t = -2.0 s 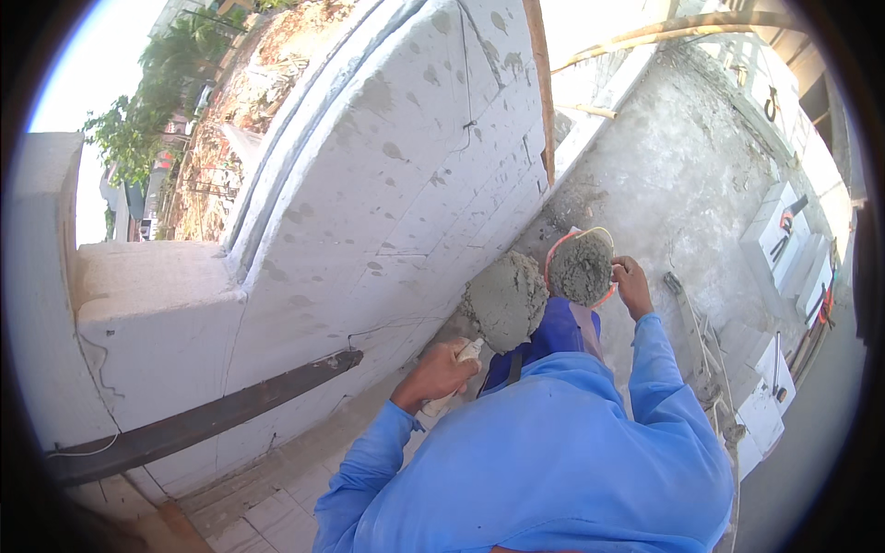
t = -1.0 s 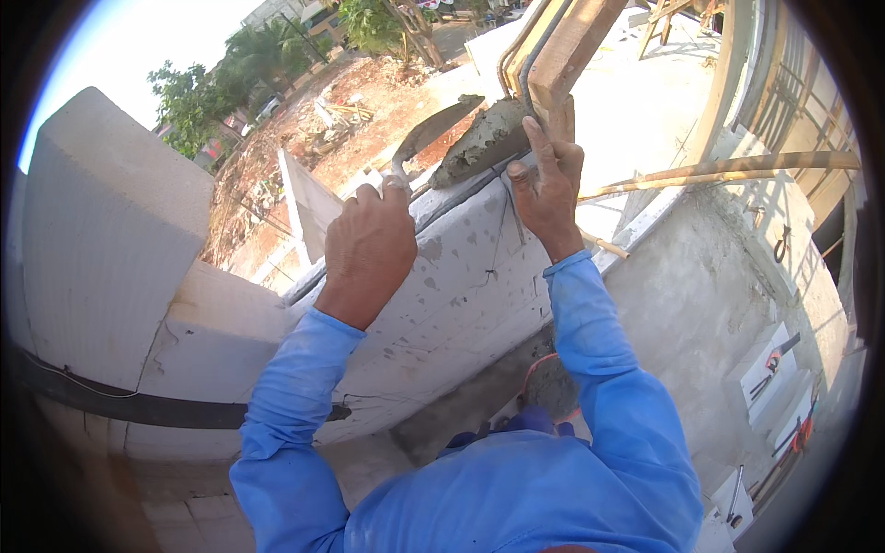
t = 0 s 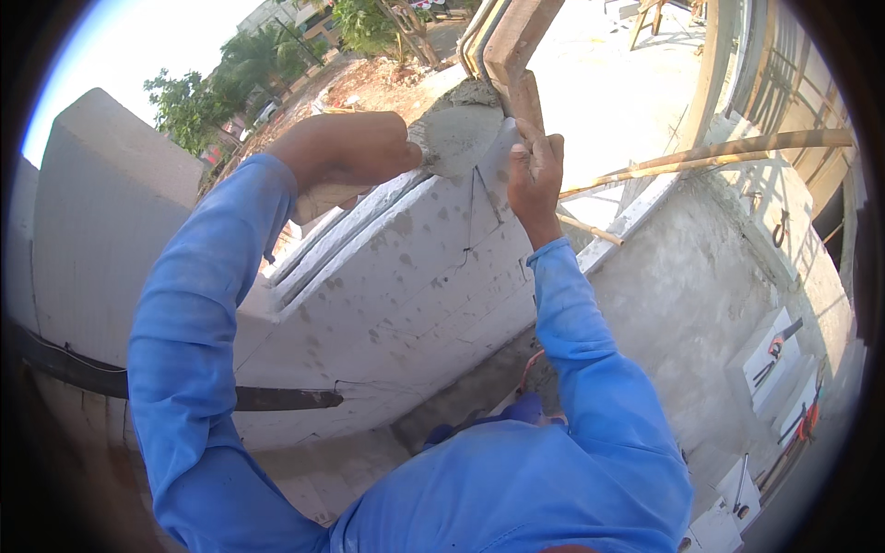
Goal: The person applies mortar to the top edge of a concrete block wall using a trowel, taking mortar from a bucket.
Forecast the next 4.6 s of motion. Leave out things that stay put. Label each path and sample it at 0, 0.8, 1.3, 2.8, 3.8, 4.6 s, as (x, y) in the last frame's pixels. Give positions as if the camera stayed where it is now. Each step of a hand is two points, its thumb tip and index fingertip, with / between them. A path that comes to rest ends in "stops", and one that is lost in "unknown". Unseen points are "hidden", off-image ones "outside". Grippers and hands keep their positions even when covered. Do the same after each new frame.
metal trowel with wooden handle: (423, 152) (367, 103) (360, 113) (356, 188) (374, 146) (357, 143)
left hand: (402, 159)/(373, 167) (352, 101)/(337, 107) (336, 98)/(320, 112) (316, 219)/(304, 222) (332, 163)/(321, 161) (327, 157)/(324, 164)
right hand: (513, 148)/(518, 124) (494, 141)/(508, 123) (493, 130)/(509, 118) (562, 388)/(563, 386) (547, 429)/(549, 422) (561, 449)/(562, 442)

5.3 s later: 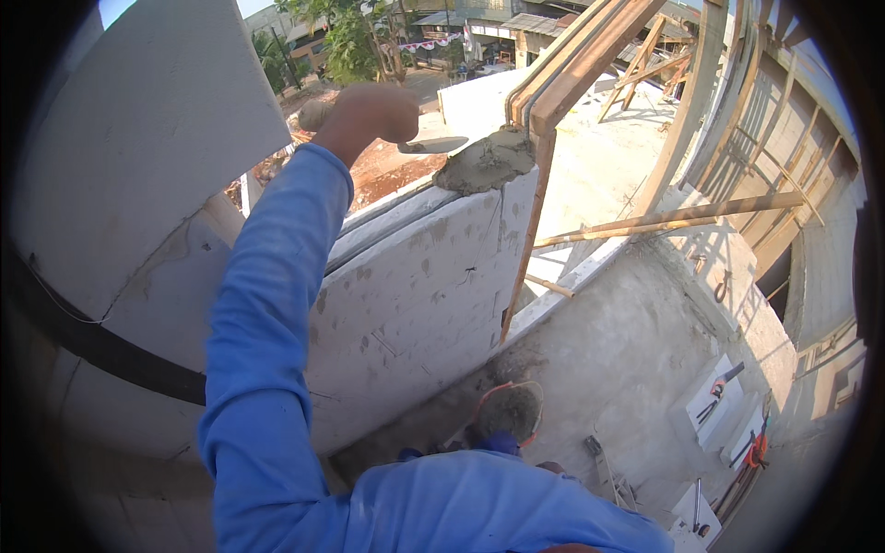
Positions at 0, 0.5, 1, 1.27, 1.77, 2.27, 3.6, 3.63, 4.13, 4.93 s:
metal trowel with wooden handle: (415, 145) (453, 165) (516, 264) (451, 410) (483, 440) (452, 438) (474, 432) (475, 436) (452, 428) (476, 420)
left hand: (402, 126)/(395, 126) (419, 159)/(417, 154) (477, 326)/(466, 297) (446, 430)/(436, 422) (481, 446)/(470, 454) (451, 442)/(438, 446) (472, 446)/(465, 442) (472, 448)/(464, 445) (450, 435)/(437, 437) (470, 434)/(464, 428)
right hand: (536, 477)/(533, 471) (523, 473)/(522, 470) (504, 480)/(502, 477) (506, 485)/(505, 486) (526, 439)/(526, 441) (531, 438)/(529, 436) stops

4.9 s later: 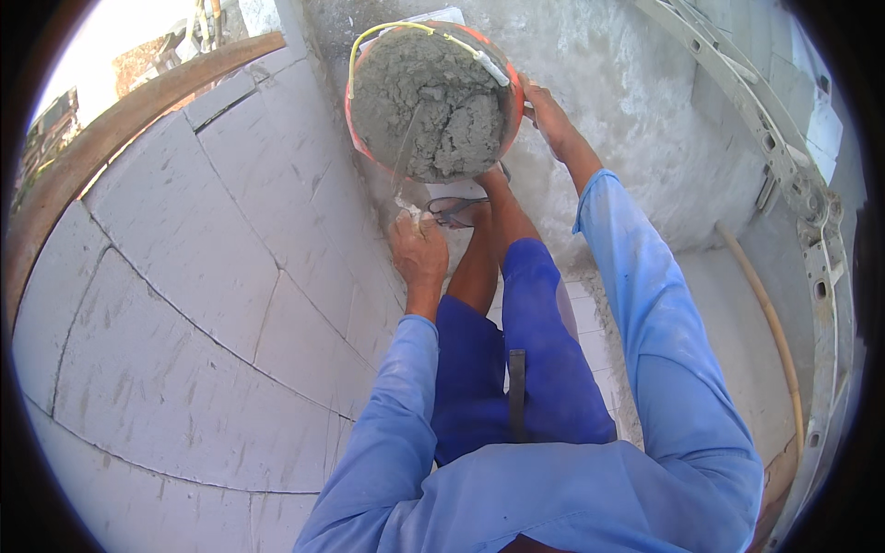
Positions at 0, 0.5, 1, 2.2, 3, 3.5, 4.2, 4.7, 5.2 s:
metal trowel with wooden handle: (402, 180) (419, 189) (460, 154) hidden hidden hidden hidden hidden hidden
left hand: (428, 216)/(410, 213) (428, 216)/(417, 226) (467, 161)/(463, 174) unknown

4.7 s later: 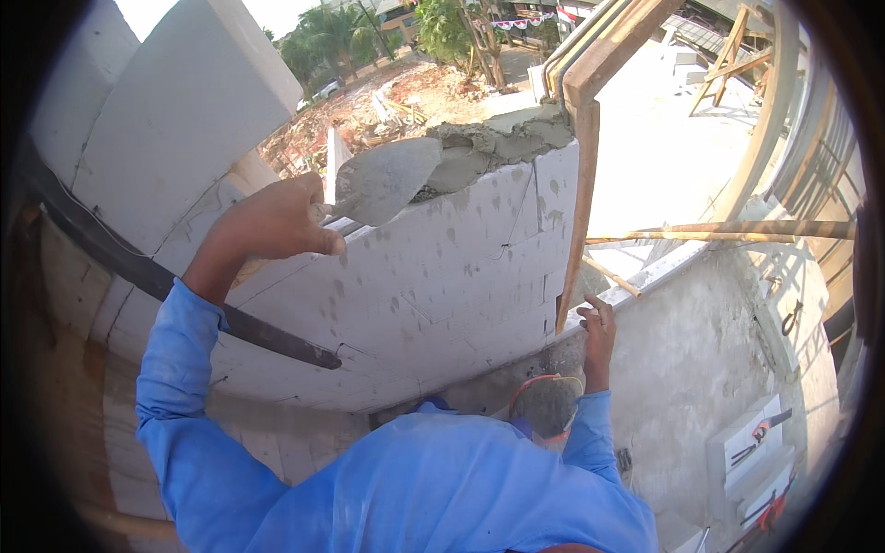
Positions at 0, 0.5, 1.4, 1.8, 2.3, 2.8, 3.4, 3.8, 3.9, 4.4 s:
metal trowel with wooden handle: (354, 198) (460, 99) (423, 110) (373, 167) (346, 200) (396, 168) (412, 216) (501, 376) (497, 385) (526, 422)
left hand: (339, 223)/(320, 210) (457, 72)/(444, 73) (372, 84)/(379, 86) (320, 168)/(325, 167) (298, 203)/(303, 204) (350, 167)/(353, 168) (371, 255)/(369, 230) (477, 390)/(476, 379) (477, 397)/(474, 390) (517, 425)/(511, 425)
right hand: (591, 311)/(586, 298) (545, 315)/(538, 305) (582, 329)/(580, 316) (580, 338)/(577, 327) (605, 346)/(602, 335) (600, 332)/(593, 322) (535, 451)/(533, 446) (522, 486)/(524, 479) (536, 479)/(539, 473) (560, 438)/(562, 439)

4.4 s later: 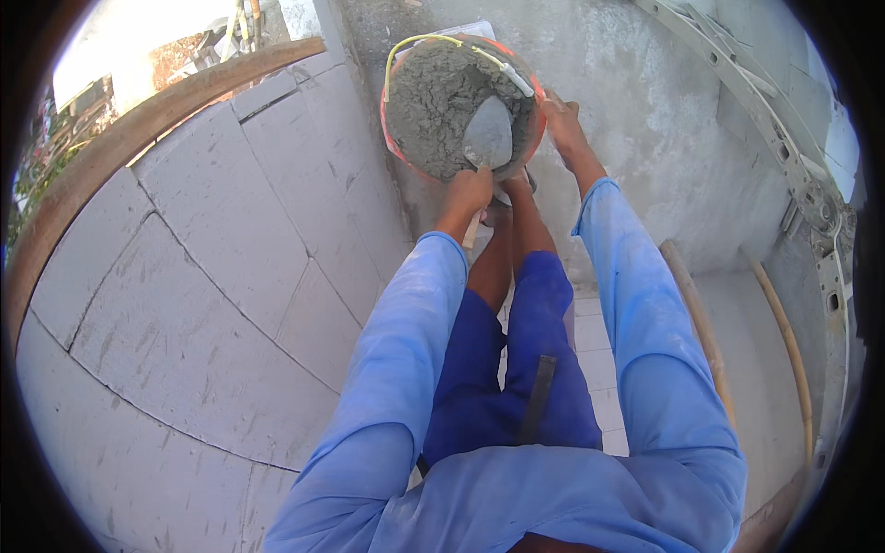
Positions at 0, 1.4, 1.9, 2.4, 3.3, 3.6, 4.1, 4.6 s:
metal trowel with wooden handle: (485, 155) (489, 181) (424, 215) (481, 178) (431, 185) (459, 169) (463, 164) (480, 184)
orange mortar bucket: (462, 109) (474, 109) (478, 112) (480, 111) (486, 113) (476, 112) (484, 111) (447, 133)
left hand: (486, 180)/(483, 186) (499, 213)/(490, 217) (428, 233)/(416, 243) (487, 194)/(478, 199) (418, 204)/(412, 216) (457, 184)/(442, 194) (461, 188)/(451, 196) (481, 207)/(475, 212)
right hand: (546, 104)/(548, 93) (553, 102)/(546, 90) (550, 104)/(541, 88) (554, 104)/(539, 90) (546, 107)/(538, 92) (534, 99)/(531, 82) (538, 101)/(532, 89) (566, 107)/(558, 97)

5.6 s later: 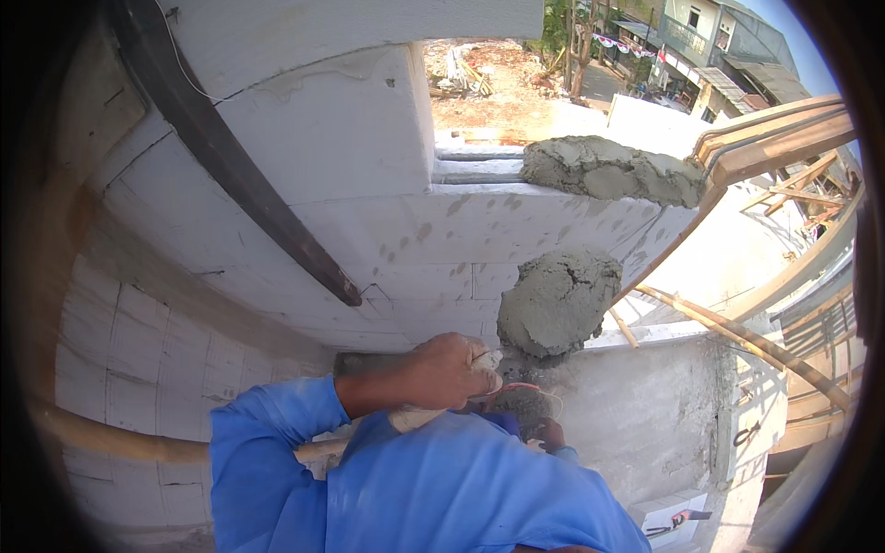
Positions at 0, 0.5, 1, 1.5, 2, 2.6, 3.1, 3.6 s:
metal trowel with wooden handle: (512, 346) (555, 173) (585, 215) (436, 226) (446, 272) (424, 261) (474, 258) (501, 238)
left hand: (497, 381)/(482, 381) (588, 179)/(584, 176) (575, 277)/(558, 257) (433, 260)/(419, 272) (444, 310)/(423, 312) (413, 292)/(406, 318) (462, 285)/(441, 301) (481, 285)/(468, 283)
right hand: (539, 428)/(538, 422) (553, 439)/(551, 433) (554, 440)/(552, 434) (549, 403)/(545, 402) (536, 406)/(531, 404) (524, 410)/(518, 408) (526, 413)/(521, 410) (530, 398)/(527, 392)

